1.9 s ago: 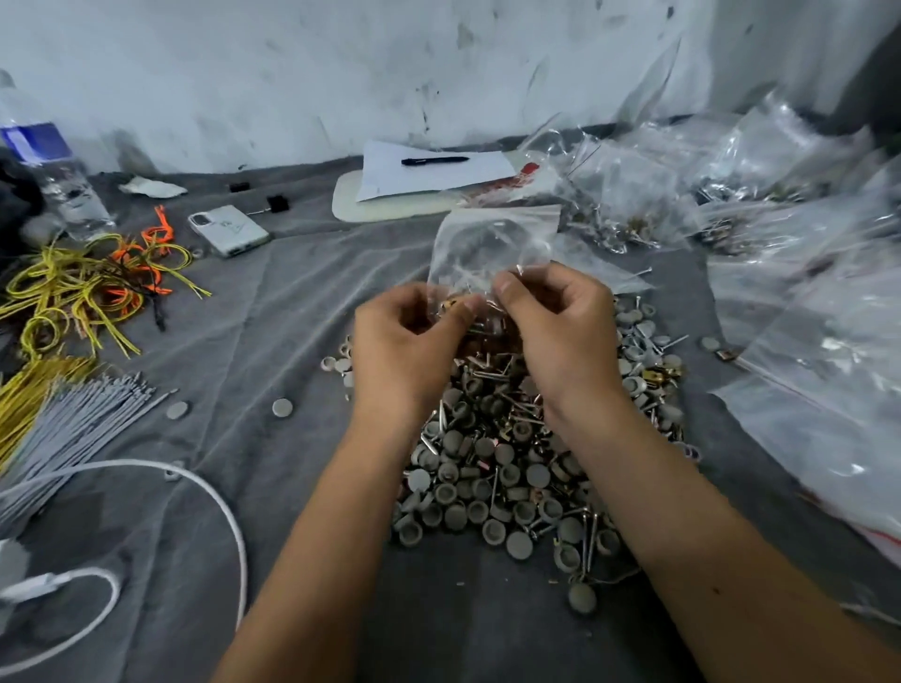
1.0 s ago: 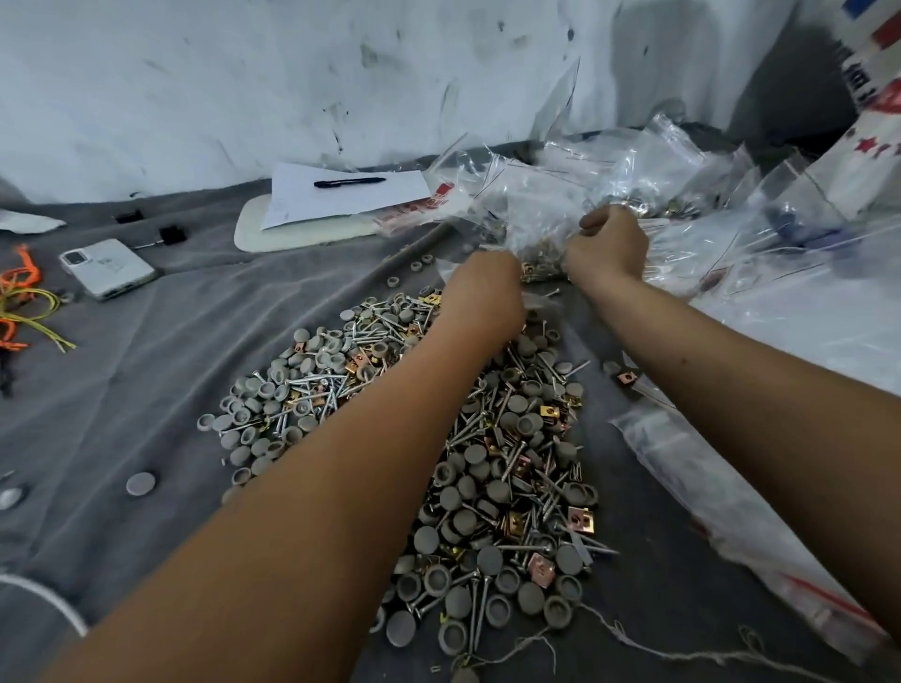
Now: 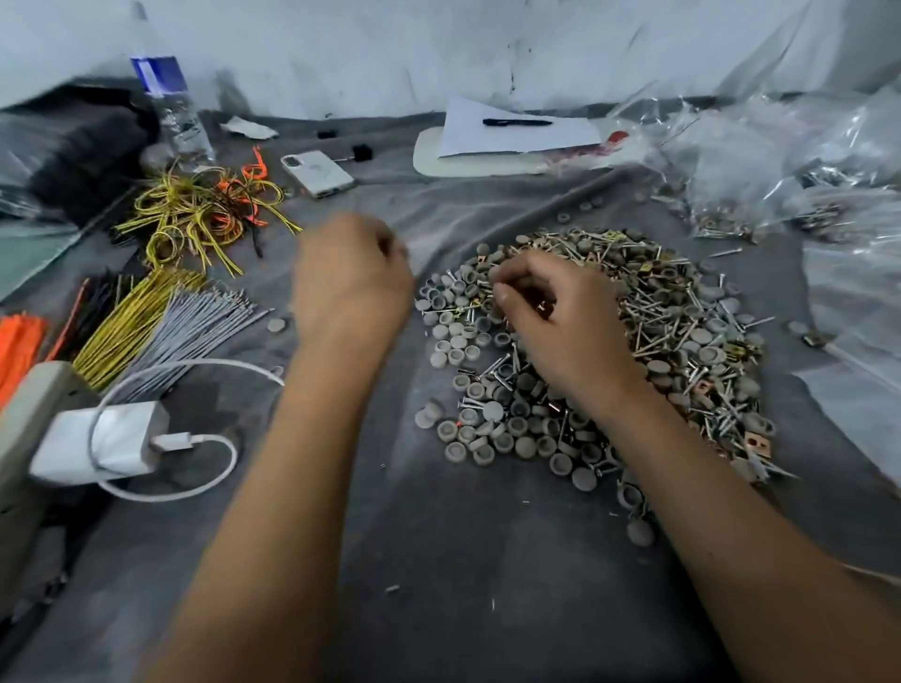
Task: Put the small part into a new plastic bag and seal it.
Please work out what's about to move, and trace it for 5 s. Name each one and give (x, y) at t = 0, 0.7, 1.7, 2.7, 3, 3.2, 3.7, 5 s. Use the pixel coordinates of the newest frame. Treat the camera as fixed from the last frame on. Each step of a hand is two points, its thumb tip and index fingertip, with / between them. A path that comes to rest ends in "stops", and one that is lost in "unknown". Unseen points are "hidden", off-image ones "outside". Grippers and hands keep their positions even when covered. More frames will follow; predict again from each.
clear zip bag with red line: (532, 246) (474, 319) (367, 216) (481, 314) (475, 311) (463, 319) (467, 312) (483, 304)
left hand: (390, 237)/(390, 246) (477, 312)/(471, 318) (360, 241)/(362, 236) (480, 310)/(468, 297) (483, 306)/(470, 291) (478, 300)/(459, 287) (459, 301)/(449, 292) (495, 323)/(473, 300)
right hand: (497, 290)/(491, 282) (500, 327)/(493, 315) (450, 337)/(456, 324) (497, 314)/(490, 295) (493, 305)/(497, 292) (483, 318)/(482, 305) (497, 324)/(504, 311) (505, 292)/(504, 282)

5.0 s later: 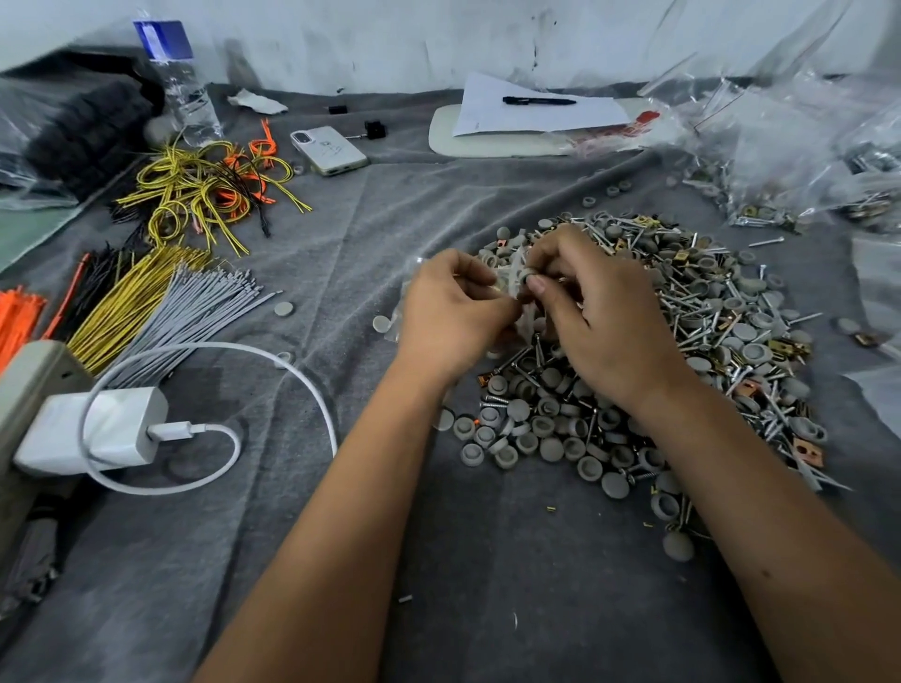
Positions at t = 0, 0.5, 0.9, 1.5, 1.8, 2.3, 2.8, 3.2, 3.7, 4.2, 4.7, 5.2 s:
clear zip bag with red line: (510, 289) (514, 268) (529, 285) (440, 257) (376, 225) (498, 292) (423, 277) (504, 300) (500, 302) (517, 306) (495, 312) (387, 238)
left hand: (519, 310)/(495, 285) (517, 304)/(507, 278) (518, 300)/(507, 278) (427, 230)/(410, 237) (346, 203)/(337, 206) (487, 293)/(483, 285) (499, 313)/(510, 310) (494, 300)/(505, 300) (492, 292)/(498, 284) (510, 287)/(516, 276) (491, 273)/(497, 264) (358, 206)/(351, 206)
right hand: (532, 277)/(532, 266) (527, 301)/(527, 278) (527, 306)/(526, 299) (443, 411)/(447, 386) (444, 438)/(444, 423) (523, 286)/(513, 276) (527, 292)/(529, 269) (519, 281)/(515, 263) (519, 291)/(508, 280) (519, 309)/(514, 294) (518, 296)/(503, 271) (468, 477)/(456, 438)

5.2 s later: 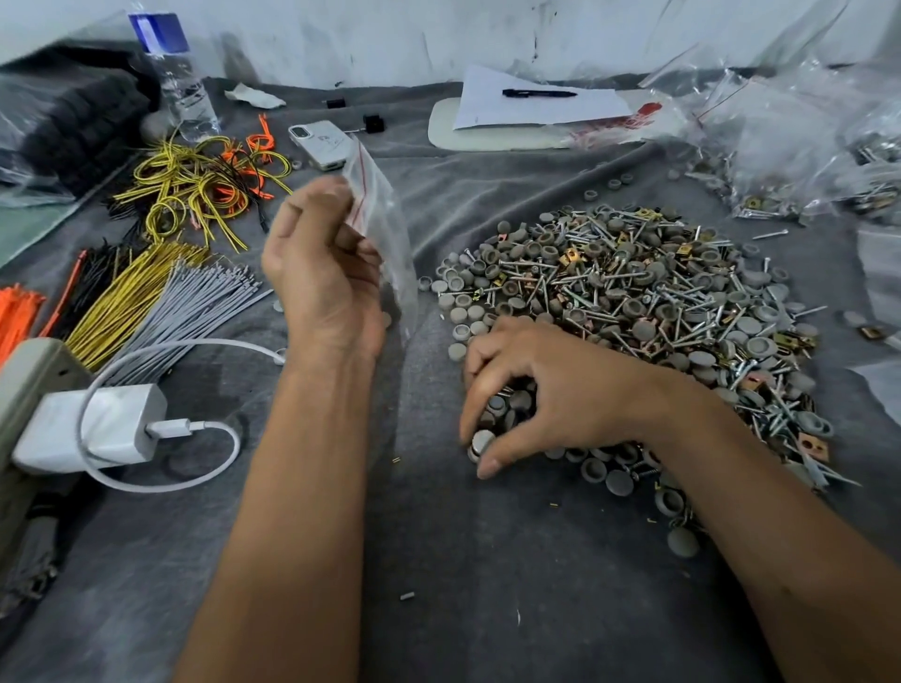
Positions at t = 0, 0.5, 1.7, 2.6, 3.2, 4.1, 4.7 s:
clear zip bag with red line: (386, 232) (479, 271) (539, 300) (384, 222) (517, 270) (528, 302) (503, 291)
round gray plastic cap: (483, 442) (495, 328) hidden hidden hidden hidden hidden
left hand: (356, 200)/(349, 200) (456, 265)/(463, 258) (533, 275)/(536, 259) (339, 191)/(329, 184) (514, 288)/(511, 284) (516, 289)/(517, 264) (487, 263)/(511, 243)
right hand: (469, 473)/(456, 434) (483, 346)/(482, 327) (533, 282)/(531, 275) (472, 425)/(474, 400) (545, 262)/(547, 251) (526, 289)/(517, 286) (522, 268)/(528, 279)

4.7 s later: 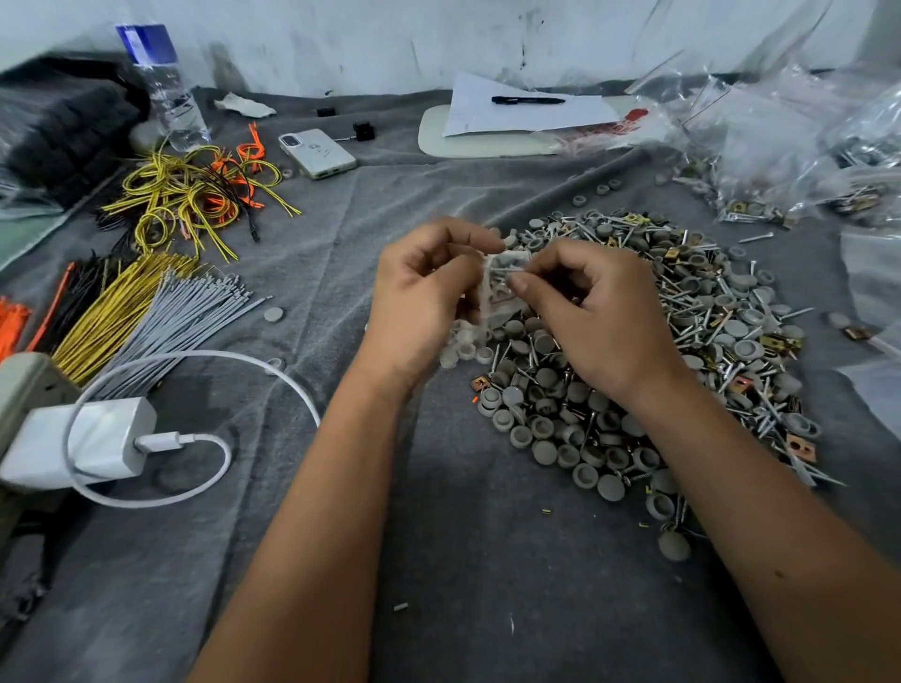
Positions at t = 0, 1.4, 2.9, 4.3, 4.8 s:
clear zip bag with red line: (493, 299) (358, 256) (506, 273) (480, 277) (514, 278)
left hand: (477, 271)/(500, 251) (318, 212)/(306, 184) (510, 292)/(501, 276) (471, 273)/(459, 262) (507, 296)/(502, 281)
right hand: (511, 275)/(518, 286) (492, 339)/(500, 334) (529, 286)/(535, 250) (510, 291)/(512, 293) (541, 274)/(535, 263)

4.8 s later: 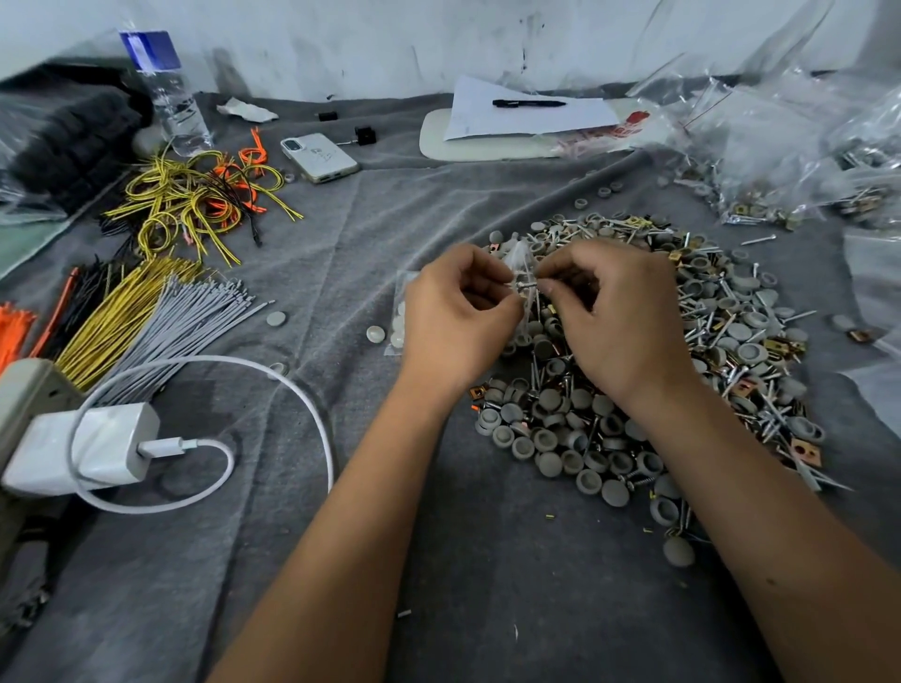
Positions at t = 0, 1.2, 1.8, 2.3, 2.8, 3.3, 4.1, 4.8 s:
clear zip bag with red line: (517, 282) (488, 273) (489, 274) (493, 277) (520, 273) (490, 274) (483, 271) (503, 279)
left hand: (509, 300)/(504, 284) (483, 272)/(473, 259) (482, 275)/(474, 260) (485, 281)/(479, 267) (517, 298)/(508, 281) (491, 270)/(476, 256) (478, 268)/(467, 255) (497, 283)/(488, 270)
right hand: (543, 278)/(538, 267) (496, 336)/(535, 340) (500, 351)/(525, 360) (542, 270)/(535, 250) (539, 273)/(543, 262) (536, 275)/(536, 263) (501, 352)/(514, 322) (558, 261)/(556, 258)

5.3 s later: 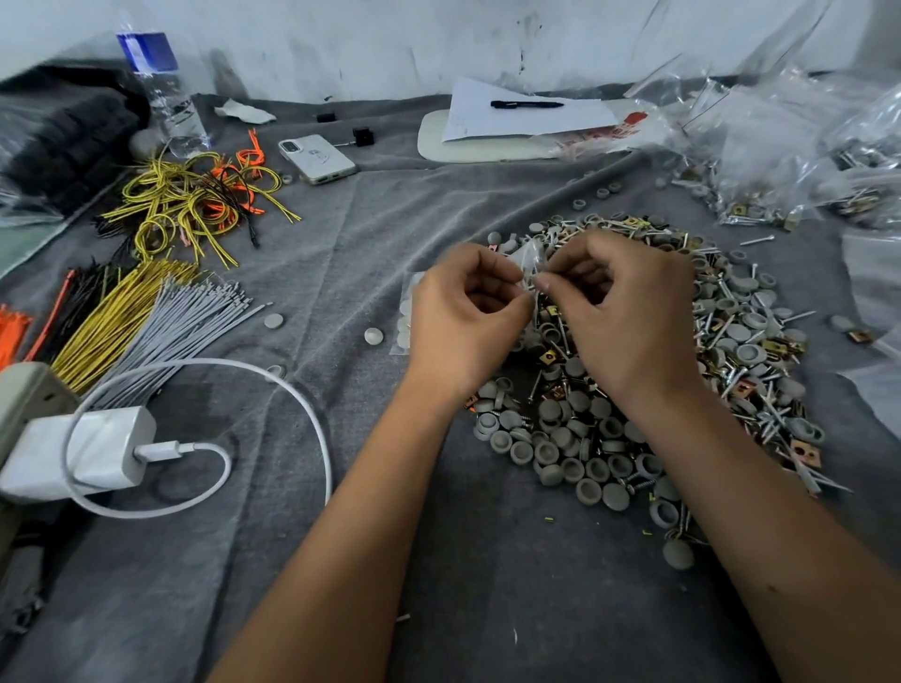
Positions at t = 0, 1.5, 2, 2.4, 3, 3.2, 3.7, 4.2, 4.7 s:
clear zip bag with red line: (524, 279) (471, 271) (513, 280) (520, 279) (529, 286) (525, 286) (478, 277) (465, 278) (463, 278)
left hand: (523, 298)/(510, 283) (466, 264)/(454, 248) (509, 294)/(498, 281) (518, 299)/(506, 283) (520, 299)/(510, 282) (522, 296)/(509, 281) (468, 271)/(457, 257) (453, 264)/(441, 252) (455, 263)/(442, 252)
right hand: (540, 274)/(549, 267) (500, 340)/(501, 313) (545, 261)/(548, 254) (550, 255)/(554, 248) (547, 276)/(551, 268) (533, 280)/(539, 272) (517, 283)/(532, 273) (504, 382)/(487, 371) (476, 393)/(460, 384)

